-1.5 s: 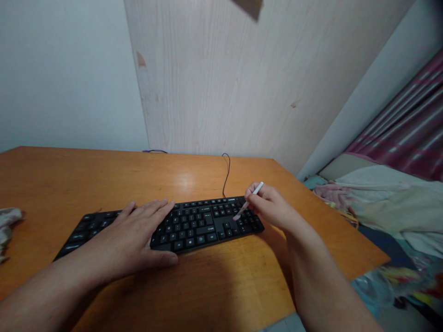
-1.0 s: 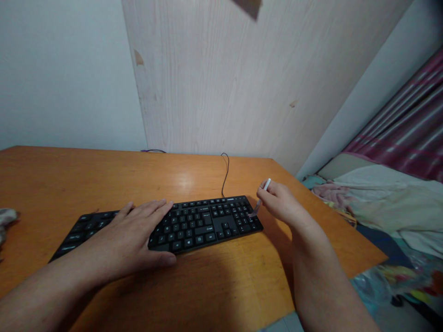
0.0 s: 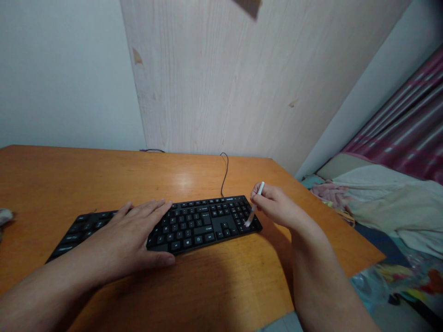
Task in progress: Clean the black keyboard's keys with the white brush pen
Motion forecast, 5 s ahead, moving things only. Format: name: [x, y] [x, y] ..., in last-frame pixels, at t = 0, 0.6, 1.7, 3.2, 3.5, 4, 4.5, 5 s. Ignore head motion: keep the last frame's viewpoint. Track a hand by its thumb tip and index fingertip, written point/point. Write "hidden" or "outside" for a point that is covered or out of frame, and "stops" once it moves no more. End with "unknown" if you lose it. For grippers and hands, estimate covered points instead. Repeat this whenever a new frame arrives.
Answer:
white brush pen: [255, 205] [259, 199] [256, 204] [249, 214] [244, 212] [245, 215] [240, 210] [246, 211]
right hand: [253, 197]/[254, 203] [257, 190]/[258, 196] [254, 195]/[255, 200] [242, 207]/[245, 215] [238, 209]/[242, 217] [238, 206]/[242, 215] [240, 211]/[239, 216] [243, 211]/[244, 218]

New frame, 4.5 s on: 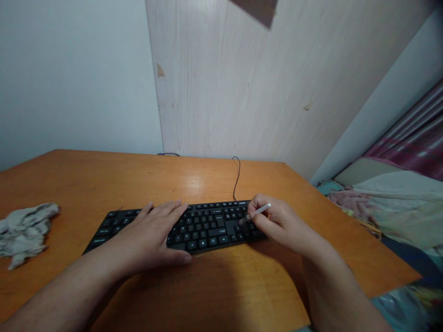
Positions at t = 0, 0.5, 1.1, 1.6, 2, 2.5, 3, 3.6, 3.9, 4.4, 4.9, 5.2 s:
white brush pen: [255, 214] [261, 215] [260, 212] [256, 211] [251, 217] [255, 218] [248, 220] [251, 227] [249, 229] [246, 216] [245, 206] [238, 207]
right hand: [254, 215]/[253, 220] [258, 215]/[259, 222] [258, 212]/[258, 218] [255, 211]/[255, 216] [252, 218]/[251, 223] [254, 218]/[253, 225] [248, 221]/[249, 227] [246, 225]/[248, 232] [245, 227]/[247, 234] [244, 213]/[245, 221] [243, 207]/[242, 212] [237, 210]/[233, 210]

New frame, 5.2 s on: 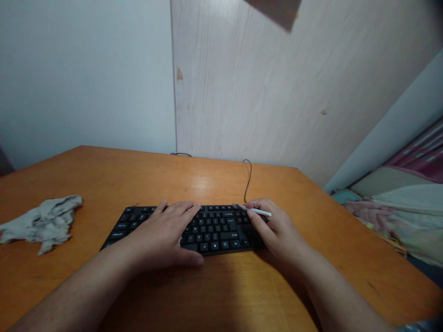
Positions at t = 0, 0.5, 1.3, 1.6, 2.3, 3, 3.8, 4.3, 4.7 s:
white brush pen: [252, 210] [256, 220] [257, 227] [249, 230] [244, 225] [248, 228] [244, 221] [245, 222] [258, 219]
right hand: [251, 214]/[246, 213] [253, 221]/[254, 228] [255, 222]/[256, 232] [249, 226]/[250, 235] [243, 222]/[244, 227] [244, 223]/[247, 233] [244, 217]/[243, 225] [243, 217]/[244, 226] [254, 210]/[256, 223]

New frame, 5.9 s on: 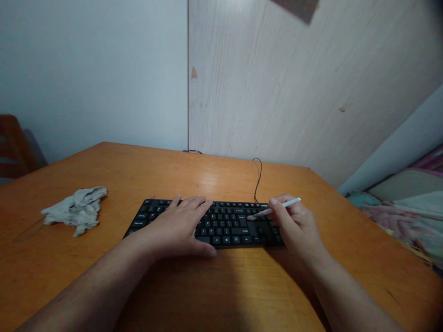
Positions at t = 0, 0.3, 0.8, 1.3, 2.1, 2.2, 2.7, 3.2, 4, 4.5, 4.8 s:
white brush pen: [274, 208] [266, 211] [270, 212] [272, 209] [270, 210] [268, 212] [264, 207] [264, 207] [257, 208] [265, 209] [264, 212]
right hand: [271, 200]/[270, 212] [264, 205]/[262, 216] [267, 204]/[265, 216] [269, 202]/[267, 214] [268, 203]/[266, 215] [266, 204]/[265, 215] [263, 202]/[259, 209] [264, 201]/[260, 210] [257, 205]/[254, 211] [263, 203]/[260, 213] [262, 204]/[261, 216]

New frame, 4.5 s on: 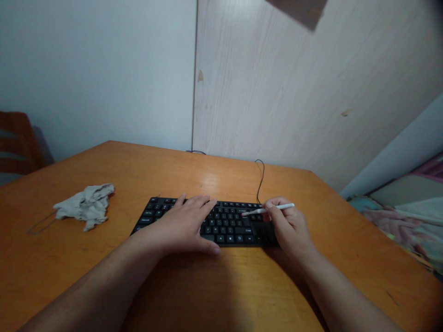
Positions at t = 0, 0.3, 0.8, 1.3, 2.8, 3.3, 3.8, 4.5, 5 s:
white brush pen: [268, 209] [267, 212] [273, 202] [267, 185] [250, 197] [255, 198] [249, 199] stops
right hand: [265, 203]/[263, 213] [265, 204]/[263, 216] [273, 196]/[267, 201] [259, 179]/[261, 186] [245, 196]/[244, 199] [247, 195]/[246, 199] [242, 198]/[240, 200] stops

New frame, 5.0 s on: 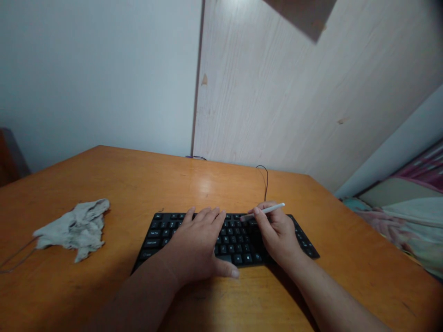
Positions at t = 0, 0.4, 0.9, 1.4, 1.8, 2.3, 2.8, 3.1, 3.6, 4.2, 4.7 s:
white brush pen: [262, 212] [255, 214] [259, 214] [260, 217] [267, 216] [269, 219] [264, 223] [262, 224] [268, 233] [260, 225] [260, 234]
right hand: [255, 210]/[254, 213] [249, 216]/[245, 218] [252, 214]/[248, 217] [253, 214]/[250, 219] [259, 213]/[257, 220] [262, 216]/[260, 224] [256, 222]/[253, 229] [255, 225]/[251, 231] [259, 228]/[259, 240] [253, 229]/[247, 230] [251, 235]/[252, 243]

